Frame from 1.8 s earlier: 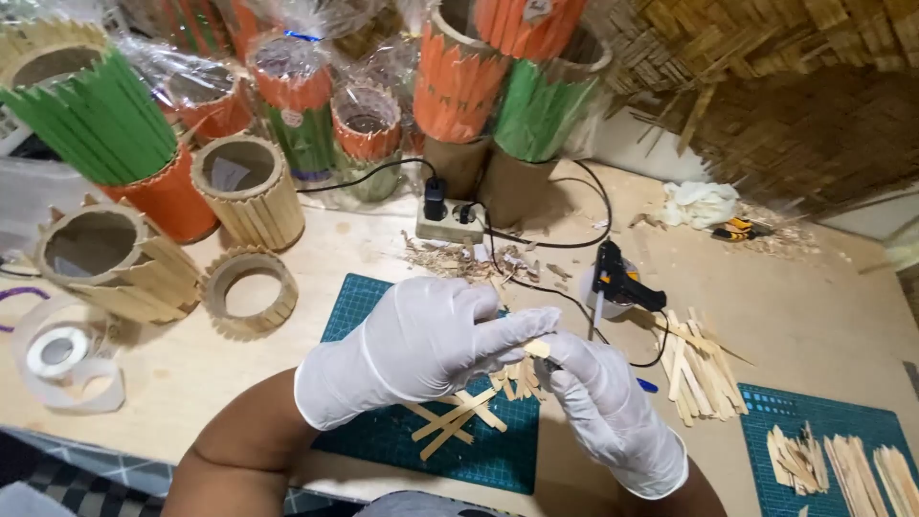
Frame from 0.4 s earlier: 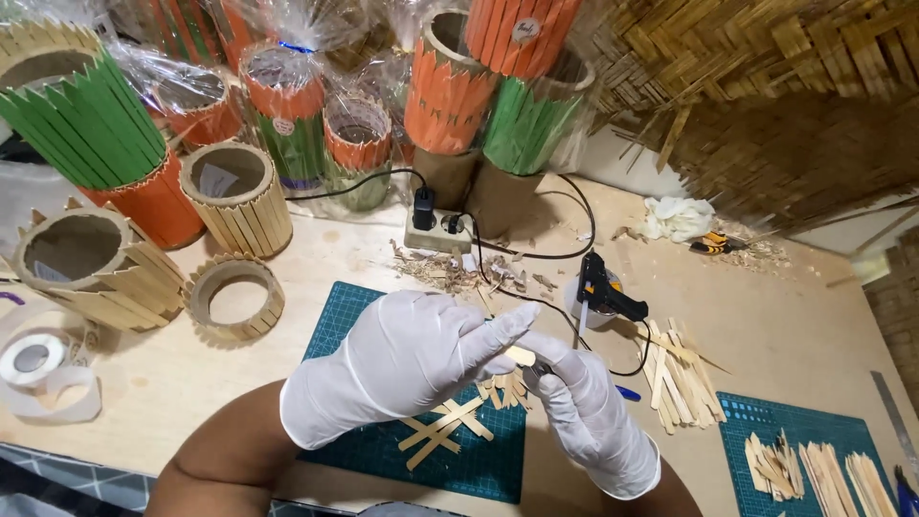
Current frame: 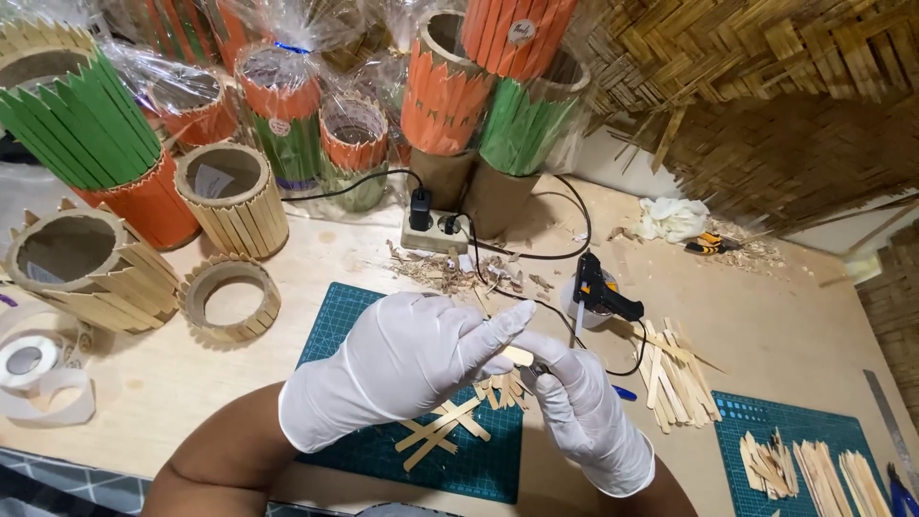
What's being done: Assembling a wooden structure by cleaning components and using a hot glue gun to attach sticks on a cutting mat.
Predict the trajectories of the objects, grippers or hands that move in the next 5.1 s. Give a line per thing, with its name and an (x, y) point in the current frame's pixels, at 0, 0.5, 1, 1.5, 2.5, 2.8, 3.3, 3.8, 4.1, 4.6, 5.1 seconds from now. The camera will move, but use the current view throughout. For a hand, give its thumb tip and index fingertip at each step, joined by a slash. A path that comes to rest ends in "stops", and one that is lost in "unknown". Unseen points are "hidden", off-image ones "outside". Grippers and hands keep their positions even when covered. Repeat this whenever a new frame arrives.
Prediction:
short wooden craft stick: (518, 355) (513, 354) (520, 357) (503, 367) (507, 389) (510, 393) (510, 396) (511, 402) (518, 393) (517, 350) (512, 372)
small metal craft knife: (540, 369) (535, 369) (538, 372) (521, 378) (523, 398) (525, 402) (524, 404) (525, 410) (534, 400) (534, 392) (533, 384)
left hand: (498, 350)/(524, 306) (495, 346)/(480, 341) (510, 363)/(521, 322) (487, 369)/(482, 369) (494, 388)/(467, 410) (495, 395)/(473, 414) (496, 396)/(470, 417) (498, 401)/(473, 424) (500, 392)/(481, 409) (490, 357)/(480, 349) (499, 368)/(488, 347)
right hand: (537, 377)/(510, 335) (534, 375)/(506, 345) (536, 382)/(498, 365) (524, 385)/(491, 359) (531, 402)/(494, 397) (532, 405)/(493, 407) (531, 406)/(491, 404) (530, 415)/(491, 419) (541, 405)/(506, 411) (542, 371)/(561, 407) (529, 384)/(499, 373)

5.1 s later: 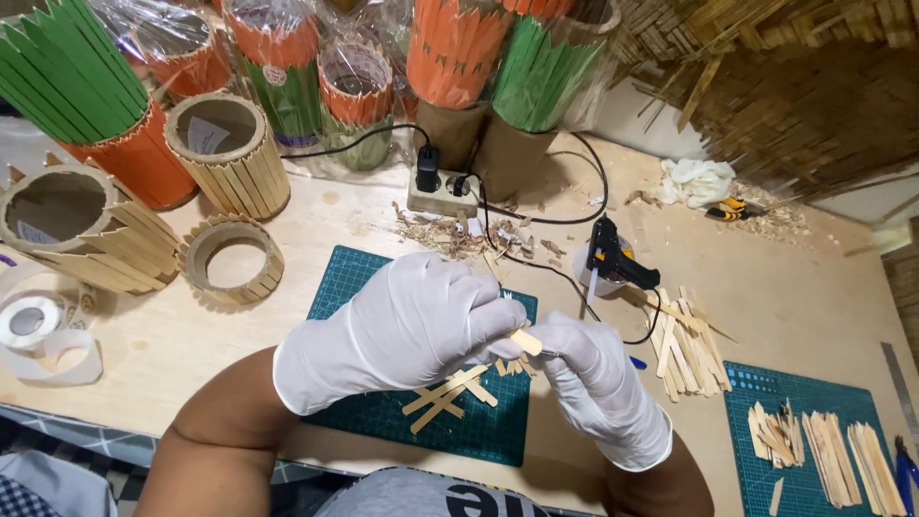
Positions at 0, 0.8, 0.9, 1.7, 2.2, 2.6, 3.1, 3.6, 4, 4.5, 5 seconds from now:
short wooden craft stick: (526, 342) (524, 335) (524, 334) (518, 341) (514, 341) (514, 343) (516, 338) (516, 336) (514, 334) stops
left hand: (512, 337)/(500, 316) (499, 326)/(487, 315) (504, 326)/(488, 313) (501, 335)/(487, 340) (500, 335)/(491, 340) (499, 338)/(489, 343) (500, 334)/(491, 341) (498, 333)/(488, 337) (491, 317)/(502, 335) (485, 310)/(503, 329) (483, 316)/(496, 337)
right hand: (544, 356)/(513, 343) (539, 356)/(516, 334) (538, 356)/(515, 335) (528, 352)/(509, 338) (527, 353)/(511, 332) (529, 355)/(513, 324) (527, 349)/(510, 329) (529, 352)/(509, 331) (529, 338)/(512, 346) (519, 332)/(500, 336) (512, 336)/(493, 331)

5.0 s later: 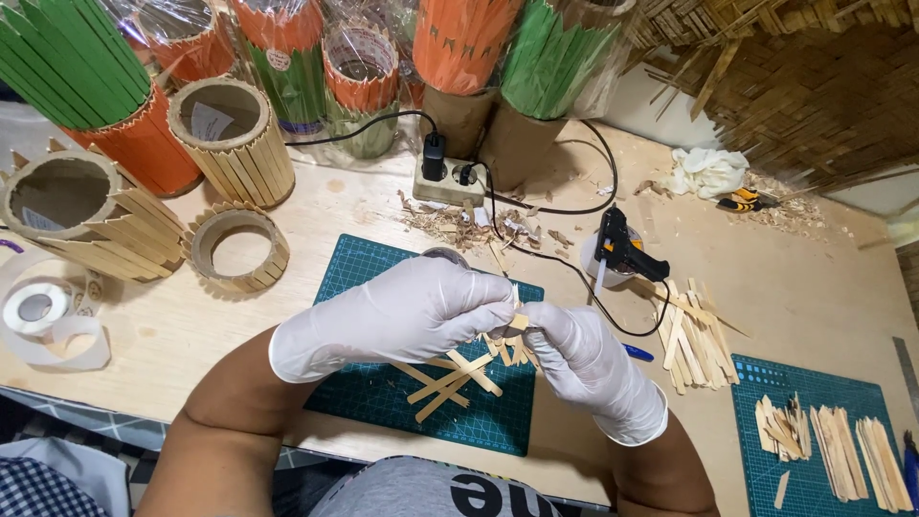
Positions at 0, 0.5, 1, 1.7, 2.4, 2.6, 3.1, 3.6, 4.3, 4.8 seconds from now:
short wooden craft stick: (518, 322) (521, 326) (527, 308) (521, 290) (520, 278) (526, 293) (530, 302) (530, 304) (531, 313) (531, 319)
small metal craft knife: hidden hidden (587, 343) (549, 305) (593, 277) (564, 306) hidden hidden hidden hidden
left hand: (494, 304)/(507, 326) (499, 313)/(513, 333) (506, 300)/(514, 301) (503, 292)/(507, 294) (504, 269)/(517, 271) (514, 270)/(523, 273) (513, 282)/(520, 289) (517, 289)/(517, 301) (520, 302)/(513, 318) (519, 312)/(503, 332)
right hand: (523, 325)/(504, 319) (516, 327)/(494, 324) (535, 325)/(550, 308) (548, 296)/(532, 303) (594, 282)/(572, 267) (565, 305)/(539, 292) (540, 319)/(532, 295) (532, 318)/(526, 291) (531, 321)/(520, 296) (534, 331)/(527, 306)

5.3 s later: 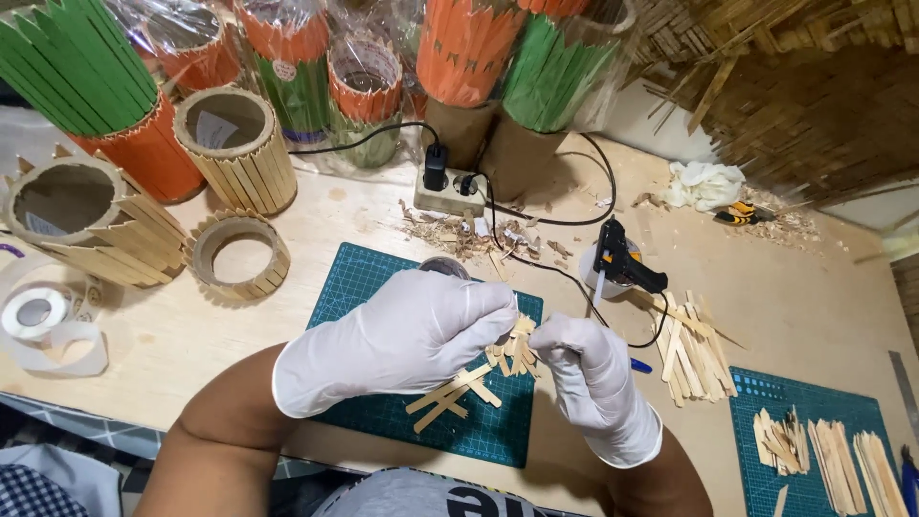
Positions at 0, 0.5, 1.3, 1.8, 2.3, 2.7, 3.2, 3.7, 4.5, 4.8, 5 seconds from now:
short wooden craft stick: (523, 325) (524, 336) (518, 348) (514, 352) (529, 289) (552, 300) (563, 308) (555, 278) (555, 309) stops
small metal craft knife: (566, 352) (541, 342) (532, 354) (529, 358) (585, 331) (609, 331) (611, 348) (595, 316) (568, 315) stops
left hand: (503, 320)/(479, 343) (510, 328)/(491, 343) (508, 342)/(498, 349) (505, 345)/(492, 355) (499, 289)/(523, 300) (509, 310)/(543, 286) (520, 332)/(561, 314) (539, 295)/(567, 301) (527, 316)/(535, 297) stops
right hand: (556, 350)/(535, 342) (531, 347)/(514, 331) (527, 358)/(505, 337) (525, 367)/(508, 328) (553, 316)/(552, 302) (562, 302)/(580, 291) (574, 296)/(584, 300) (580, 304)/(555, 288) (581, 319)/(531, 306) (582, 320)/(541, 299) (579, 324)/(546, 300)

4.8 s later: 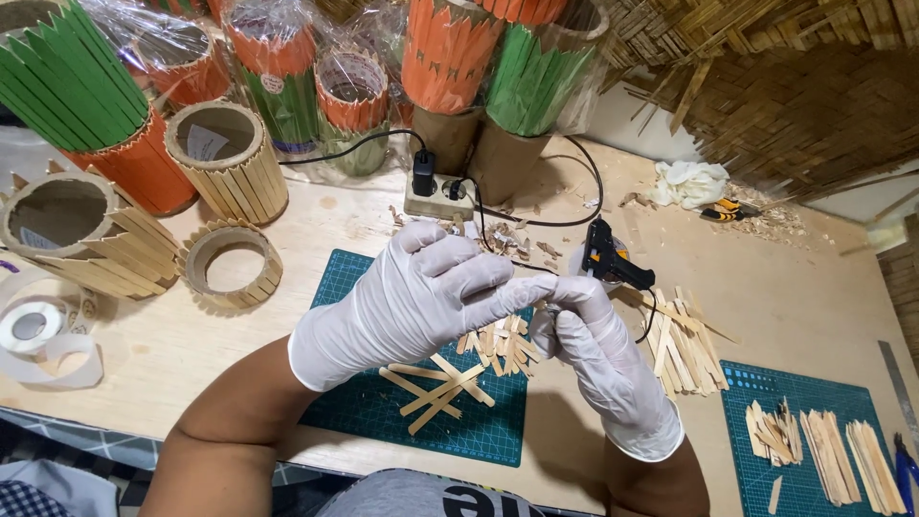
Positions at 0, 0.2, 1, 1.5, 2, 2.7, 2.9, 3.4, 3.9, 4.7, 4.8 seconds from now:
short wooden craft stick: (540, 303) (540, 304) (535, 310) (519, 237) (536, 264) (532, 259) (537, 263) (525, 293) (527, 308) (529, 318) (530, 320)
small metal craft knife: (553, 309) (552, 309) (551, 317) (562, 300) (573, 284) (566, 299) (563, 304) (558, 315) (547, 321) (544, 331) (544, 333)
left hand: (514, 314)/(517, 293) (512, 311)/(517, 291) (501, 275)/(547, 280) (514, 256)/(535, 236) (523, 278)/(546, 248) (524, 276)/(543, 243) (526, 280)/(553, 257) (530, 281)/(513, 260) (513, 299)/(527, 267) (512, 316)/(543, 280) (512, 318)/(543, 282)
right hand: (568, 315)/(528, 296) (565, 319)/(533, 297) (562, 320)/(547, 317) (563, 272)/(540, 250) (555, 269)/(571, 244) (555, 255)/(550, 243) (671, 234)/(665, 208) (555, 314)/(525, 298) (539, 329)/(533, 313) (546, 341)/(527, 313) (545, 342)/(526, 313)

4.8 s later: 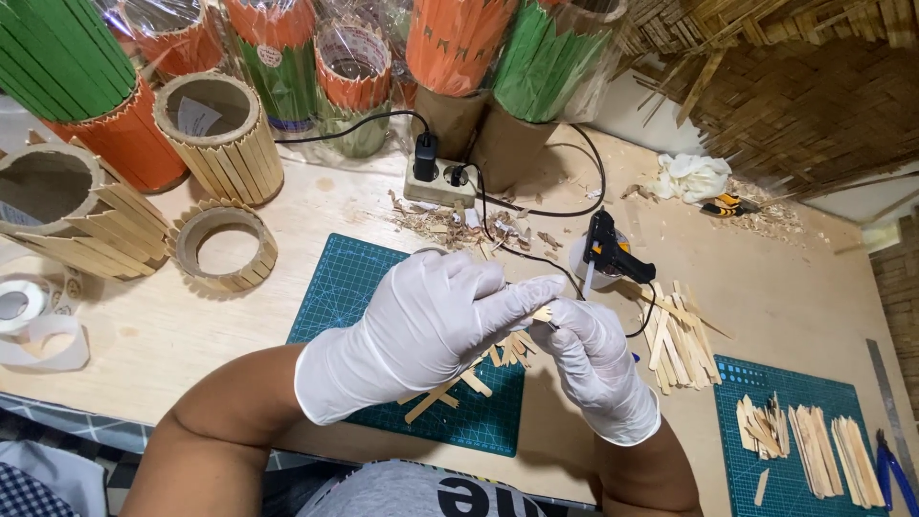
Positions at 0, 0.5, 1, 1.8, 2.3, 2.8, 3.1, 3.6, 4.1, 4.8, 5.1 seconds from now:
right hand: (553, 335)/(535, 306) (556, 333)/(523, 317) (557, 331)/(541, 311) (553, 332)/(532, 311) (565, 338)/(542, 320) (550, 336)/(533, 318) (550, 334)/(525, 323) (546, 333)/(526, 323) (545, 333)/(519, 328) (542, 335)/(518, 331) (548, 334)/(527, 321)

